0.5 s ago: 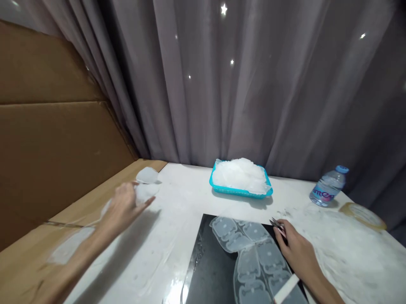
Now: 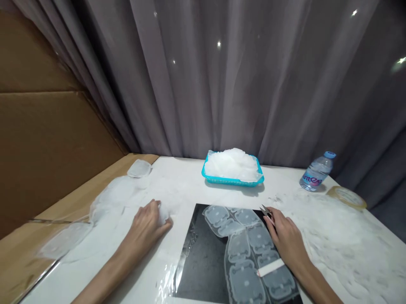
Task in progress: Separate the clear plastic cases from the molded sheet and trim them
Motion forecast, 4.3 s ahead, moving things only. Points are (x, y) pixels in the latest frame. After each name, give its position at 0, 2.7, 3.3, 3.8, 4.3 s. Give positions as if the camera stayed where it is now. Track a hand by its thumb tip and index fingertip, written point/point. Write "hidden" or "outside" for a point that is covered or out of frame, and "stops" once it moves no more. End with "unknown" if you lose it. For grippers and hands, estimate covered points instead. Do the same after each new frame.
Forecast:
small clear plastic case: (165, 209) hidden (172, 199) (219, 230) (219, 229)
small metal snips: (268, 215) (260, 222) (262, 221) (263, 217) (259, 213)
right hand: (267, 216)/(266, 211) (259, 223)/(256, 216) (260, 223)/(258, 216) (265, 221)/(261, 210) (261, 217)/(257, 205)

